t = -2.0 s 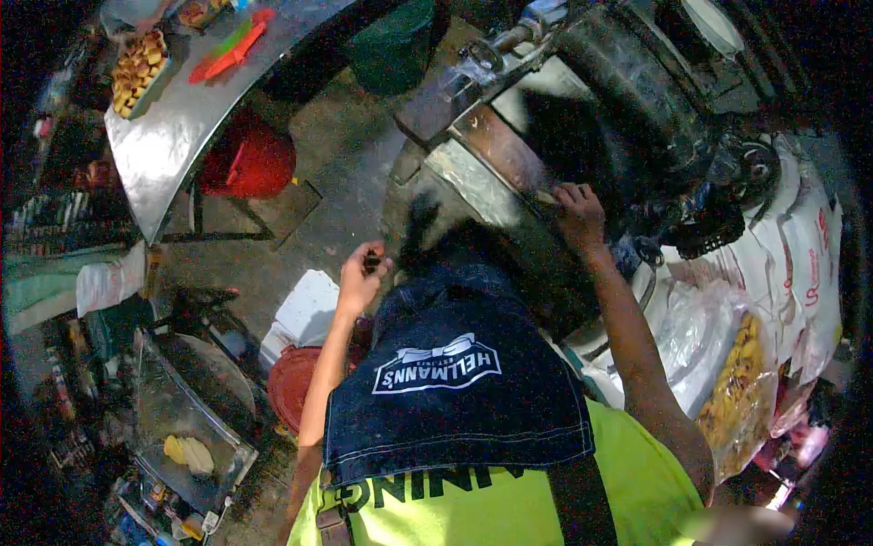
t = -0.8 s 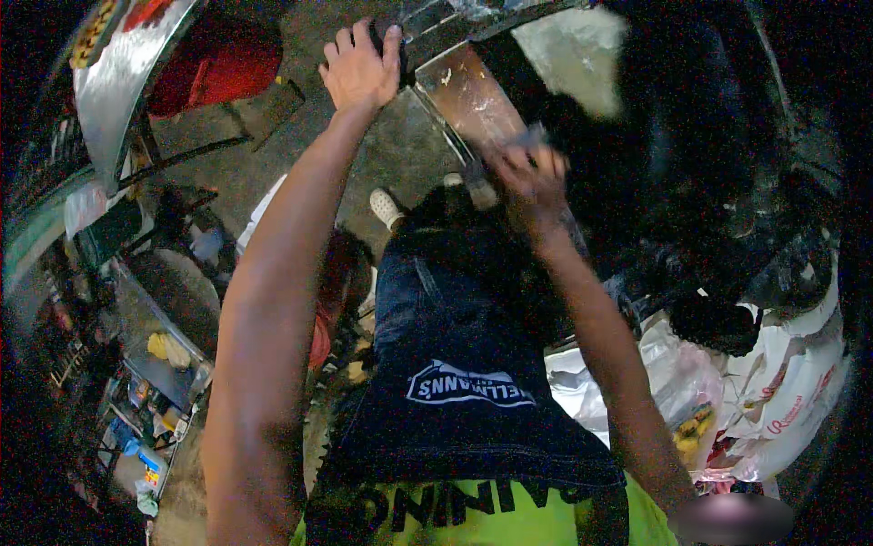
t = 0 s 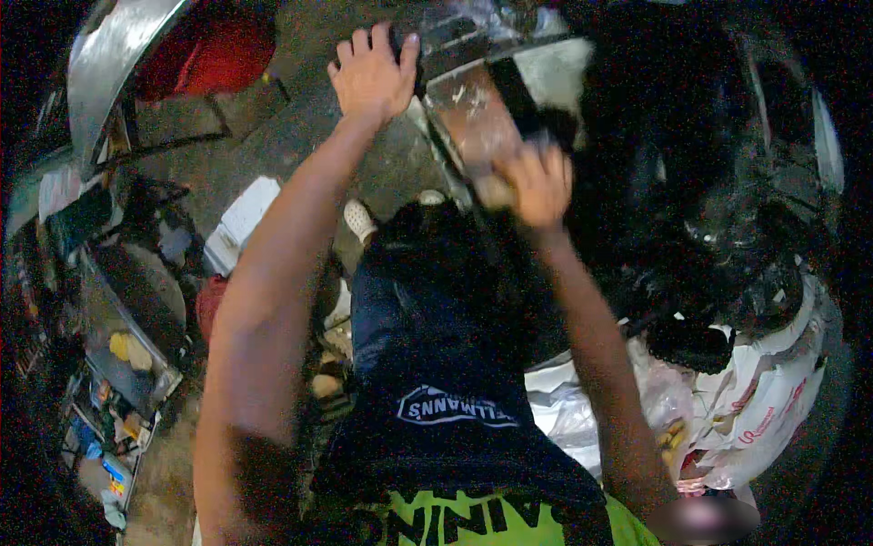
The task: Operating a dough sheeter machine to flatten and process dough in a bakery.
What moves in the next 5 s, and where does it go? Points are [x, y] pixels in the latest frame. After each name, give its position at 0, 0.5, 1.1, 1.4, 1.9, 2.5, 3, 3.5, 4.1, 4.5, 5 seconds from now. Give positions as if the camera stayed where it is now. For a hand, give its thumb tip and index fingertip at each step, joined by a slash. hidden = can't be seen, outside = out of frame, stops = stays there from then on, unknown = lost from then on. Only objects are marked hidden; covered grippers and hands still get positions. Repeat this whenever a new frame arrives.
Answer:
metal dough scraper with wooden handle: [513, 173] [523, 231] [496, 159] [529, 264] [531, 257] [492, 157] [479, 153] [479, 155] [528, 241] [528, 229] [523, 196]
right hand: [514, 173]/[503, 156] [516, 232]/[509, 213] [497, 155]/[486, 136] [517, 255]/[511, 237] [522, 267]/[520, 249] [495, 161]/[491, 140] [485, 154]/[477, 138] [481, 150]/[475, 134] [511, 245]/[523, 224] [514, 221]/[523, 205] [522, 200]/[521, 174]

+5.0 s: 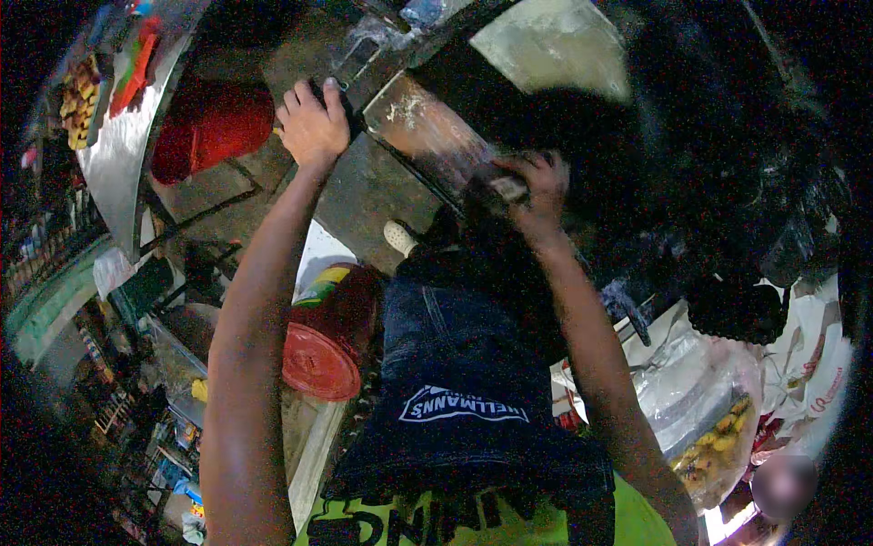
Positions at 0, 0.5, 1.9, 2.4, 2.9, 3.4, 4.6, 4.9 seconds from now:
metal dough scraper with wooden handle: [516, 180] [476, 144] [506, 164] [504, 165] [515, 191] [488, 162] [497, 177] [481, 156]
left hand: [334, 83]/[305, 83] [334, 77]/[306, 78] [337, 83]/[308, 81] [332, 78]/[303, 81] [329, 82]/[298, 82] [329, 84]/[300, 87] [312, 89]/[286, 88] [319, 87]/[292, 90]
right hand: [516, 185]/[506, 160] [483, 157]/[474, 129] [490, 161]/[486, 145] [488, 158]/[484, 139] [515, 187]/[507, 168] [484, 179]/[477, 151] [492, 182]/[481, 158] [481, 179]/[474, 146]

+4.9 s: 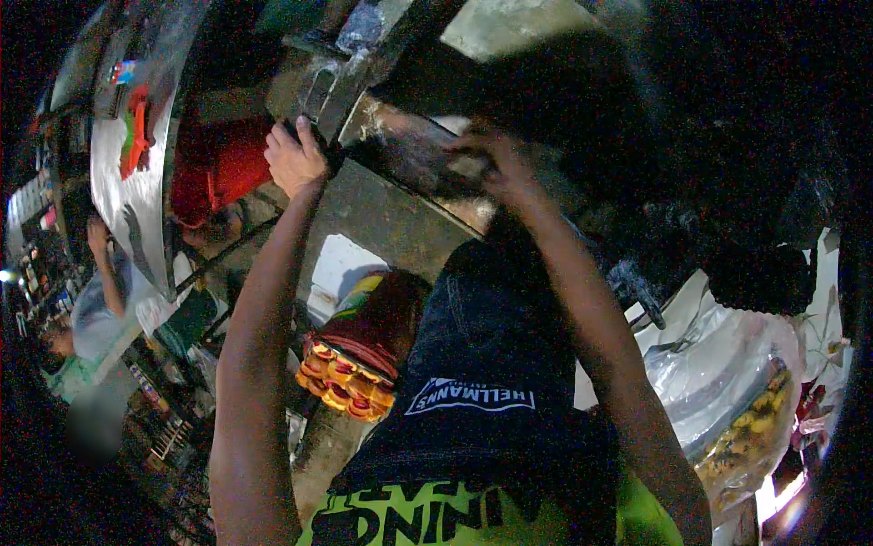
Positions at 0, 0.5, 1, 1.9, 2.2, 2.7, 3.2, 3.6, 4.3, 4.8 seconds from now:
metal dough scraper with wooden handle: [475, 158] [529, 223] [533, 228] [507, 218] [417, 138] [440, 125] [526, 199] [498, 162] [517, 180] [495, 194]
left hand: [307, 121]/[284, 126] [315, 117]/[290, 123] [349, 157]/[311, 144] [406, 333]/[400, 327] [415, 321]/[409, 316] [417, 330]/[412, 323] [430, 334]/[425, 328] [435, 351]/[430, 346] [412, 326]/[409, 318] [387, 334]/[385, 330]
right hand: [479, 181]/[465, 151] [542, 230]/[521, 212] [538, 232]/[519, 214] [504, 213]/[483, 203] [430, 149]/[407, 143] [463, 138]/[448, 132] [526, 198]/[509, 190] [500, 155]/[479, 148] [506, 177]/[488, 163] [489, 186]/[476, 176]

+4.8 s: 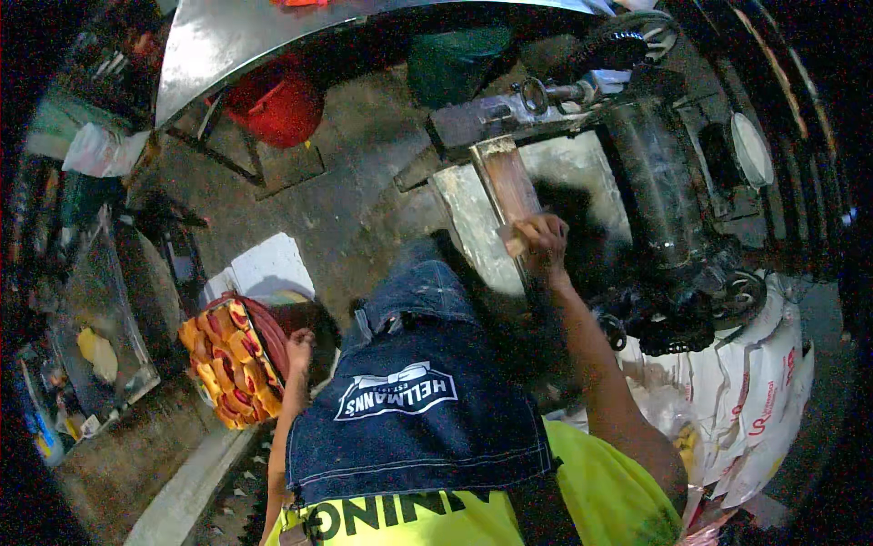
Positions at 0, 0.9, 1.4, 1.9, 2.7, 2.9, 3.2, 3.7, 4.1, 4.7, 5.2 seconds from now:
metal dough scraper with wooden handle: [525, 235] [568, 326] [549, 282] [566, 306] [569, 287] [560, 264] [554, 253] [555, 259] [544, 248] [525, 254] [520, 255]
left hand: [316, 337]/[315, 332] [444, 112]/[445, 94] [496, 132]/[488, 104] [493, 128]/[478, 102] [478, 133]/[473, 105] [485, 129]/[474, 100] [490, 131]/[480, 101] [482, 135]/[476, 103] [490, 129]/[473, 99] stops
right hand: [523, 228]/[521, 216] [565, 309]/[565, 323] [548, 280]/[558, 301] [562, 282]/[575, 297] [564, 275]/[582, 283] [563, 261]/[578, 274] [551, 252]/[568, 269] [557, 256]/[573, 264] [538, 241]/[552, 242] [532, 244]/[528, 246] [525, 240]/[526, 244]

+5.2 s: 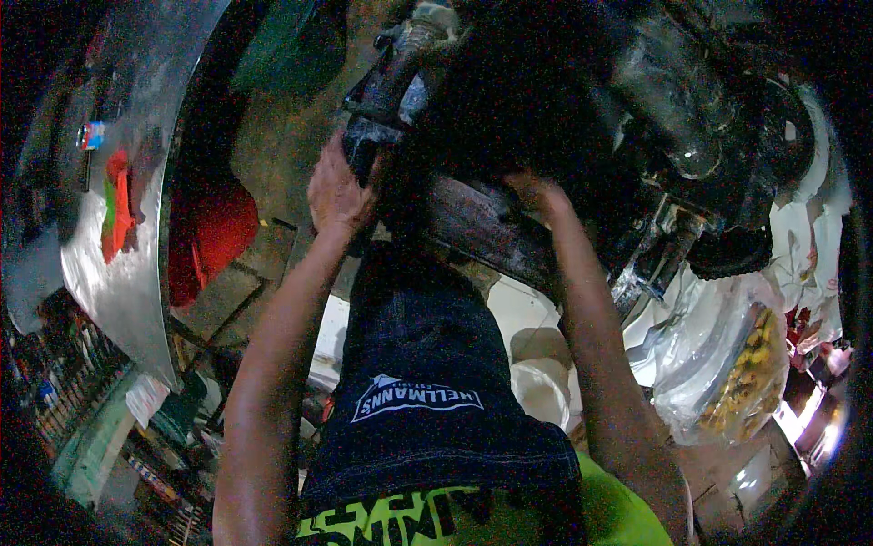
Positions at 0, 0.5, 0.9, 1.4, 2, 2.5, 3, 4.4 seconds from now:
metal dough scraper with wooden handle: [518, 194] [529, 198] [502, 186] [473, 175] [498, 185] [468, 165] [527, 172] [504, 163]
left hand: [383, 162]/[336, 136] [382, 162]/[335, 140] [379, 169]/[333, 141] [385, 162]/[340, 134] [383, 158]/[338, 135] [390, 156]/[347, 132] [392, 153]/[351, 127] [396, 142]/[356, 136]
right hand: [513, 179]/[517, 174] [511, 162]/[515, 153] [482, 154]/[484, 142] [489, 161]/[494, 158] [495, 158]/[509, 144] [473, 149]/[499, 135] [524, 167]/[554, 166] [510, 161]/[528, 146]

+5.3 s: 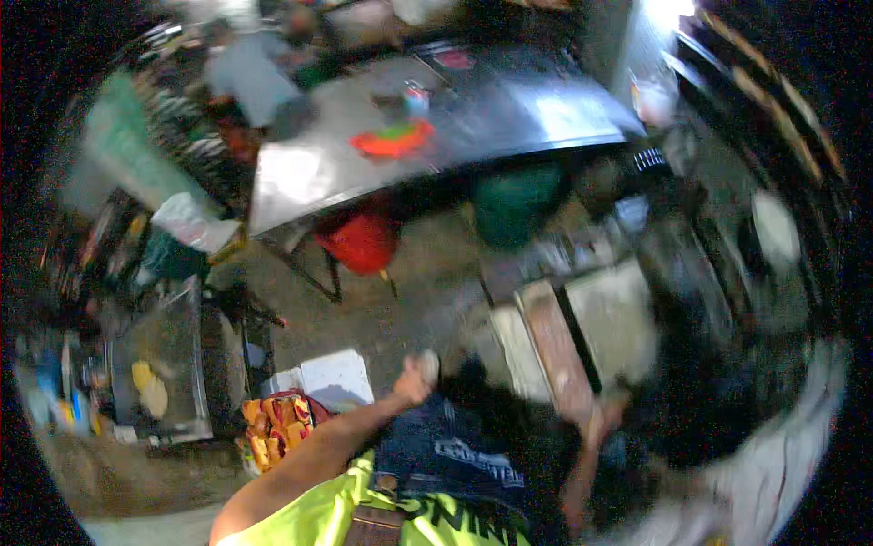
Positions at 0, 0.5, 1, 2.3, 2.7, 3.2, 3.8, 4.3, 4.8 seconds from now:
metal dough scraper with wooden handle: [604, 414] [602, 378] [590, 335] [585, 349] [592, 370] [591, 352] [594, 380] [586, 351] [589, 380]
left hand: [435, 380]/[425, 356] [414, 378]/[409, 363] [403, 363]/[398, 353] [396, 384]/[394, 378] [388, 381]/[387, 377] [392, 353]/[392, 348] [389, 433]/[387, 429] [388, 397]/[389, 393] [395, 391]/[395, 389]
right hand: [582, 345]/[598, 336] [591, 375]/[625, 370] [587, 335]/[609, 336] [575, 344]/[594, 348] [588, 368]/[602, 373] [582, 348]/[602, 353] [578, 380]/[597, 373] [577, 357]/[591, 356] [571, 375]/[591, 361]

